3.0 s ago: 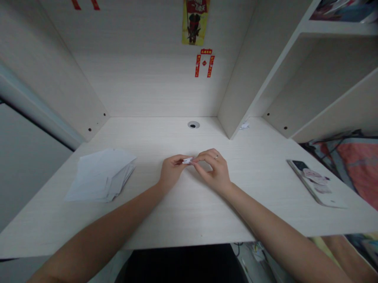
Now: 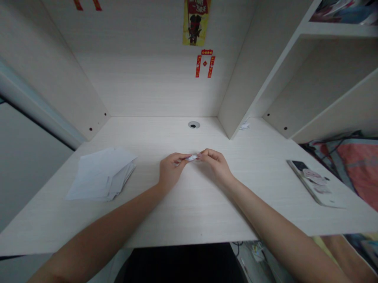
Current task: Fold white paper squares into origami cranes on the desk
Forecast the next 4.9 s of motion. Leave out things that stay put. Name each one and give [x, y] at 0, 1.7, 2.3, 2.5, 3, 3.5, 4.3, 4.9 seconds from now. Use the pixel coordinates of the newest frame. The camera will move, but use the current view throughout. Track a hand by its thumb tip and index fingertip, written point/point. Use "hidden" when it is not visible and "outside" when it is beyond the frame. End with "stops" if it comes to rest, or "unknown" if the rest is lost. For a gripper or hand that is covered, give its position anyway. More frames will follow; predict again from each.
left hand: [188, 159]/[191, 156] [192, 161]/[191, 163] stops
right hand: [198, 155]/[202, 162] [199, 153]/[199, 157] [202, 156]/[198, 152] [202, 157]/[199, 153] [201, 157]/[198, 156] [199, 155]/[198, 155] [199, 154]/[198, 153] [198, 156]/[196, 155]

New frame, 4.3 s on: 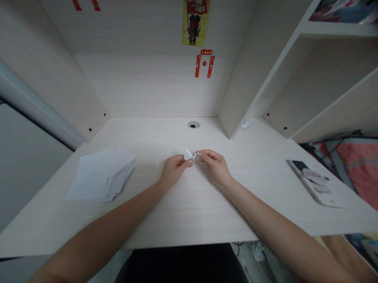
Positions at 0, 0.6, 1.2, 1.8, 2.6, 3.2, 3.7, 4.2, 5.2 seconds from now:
right hand: [198, 154]/[198, 154] [198, 156]/[195, 155] [198, 155]/[197, 154] [203, 150]/[200, 147] [199, 154]/[197, 155] [197, 156]/[196, 155] [197, 157]/[197, 155] [197, 156]/[197, 155] [192, 162]/[190, 159]

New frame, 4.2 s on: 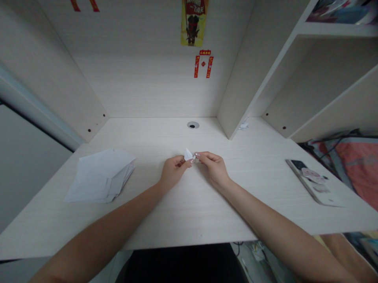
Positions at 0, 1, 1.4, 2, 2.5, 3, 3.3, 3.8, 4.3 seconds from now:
right hand: [197, 156]/[196, 155] [192, 162]/[190, 159] [194, 157]/[195, 157] [192, 162]/[191, 162] [192, 166]/[195, 169] [192, 166]/[192, 167] [190, 167]/[192, 168] [190, 162]/[194, 167] [191, 161]/[195, 167]

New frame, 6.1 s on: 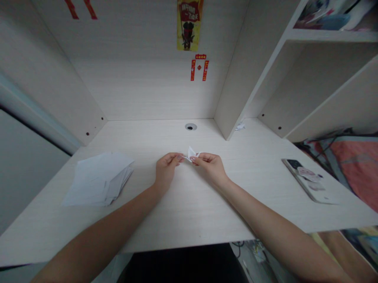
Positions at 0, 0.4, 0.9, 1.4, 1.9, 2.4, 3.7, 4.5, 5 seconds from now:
left hand: [182, 155]/[183, 157] [188, 160]/[188, 161] [188, 160]/[188, 162] [188, 160]/[189, 162] [188, 160]/[189, 161] [191, 163]/[190, 162] [187, 163]/[187, 166] [191, 163]/[191, 161] [189, 161]/[192, 161]
right hand: [192, 158]/[193, 162] [192, 159]/[194, 163] [192, 159]/[193, 161] [193, 158]/[193, 161] [193, 157]/[194, 160] [192, 159]/[192, 161] [198, 152]/[193, 154] [196, 159]/[193, 158] [195, 157]/[193, 156]

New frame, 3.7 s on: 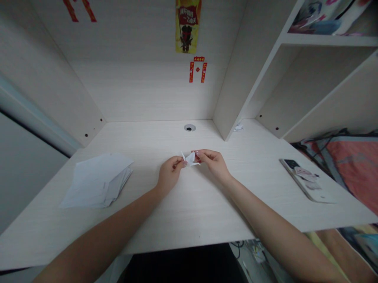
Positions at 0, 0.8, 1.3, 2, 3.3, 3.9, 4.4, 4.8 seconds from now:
right hand: [197, 153]/[192, 154] [195, 159]/[192, 158] [194, 157]/[192, 157] [192, 159]/[192, 162] [196, 153]/[195, 159] [196, 153]/[195, 158] [196, 153]/[196, 157] [202, 149]/[199, 143]

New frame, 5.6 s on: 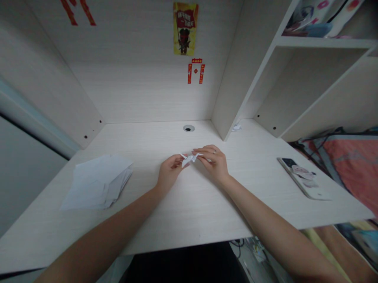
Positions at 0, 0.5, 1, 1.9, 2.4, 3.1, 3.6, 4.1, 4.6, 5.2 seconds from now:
white origami paper crane: [190, 159] [190, 161] [188, 157] [187, 156] [186, 155] [247, 156] [254, 161] stops
left hand: [189, 163]/[188, 159] [187, 165]/[188, 160] [186, 162]/[185, 159] [185, 162]/[185, 158] [188, 161]/[184, 154] [191, 163]/[188, 154] [185, 157]/[188, 156] [172, 157]/[179, 158] [129, 164]/[125, 160] [118, 178]/[112, 173]
right hand: [198, 157]/[192, 154] [196, 157]/[192, 154] [195, 156]/[194, 147] [193, 157]/[193, 154] [195, 153]/[194, 153] [261, 160]/[261, 160] [272, 153]/[269, 150] [184, 153]/[180, 154] [185, 156]/[182, 156] [184, 157]/[181, 157]

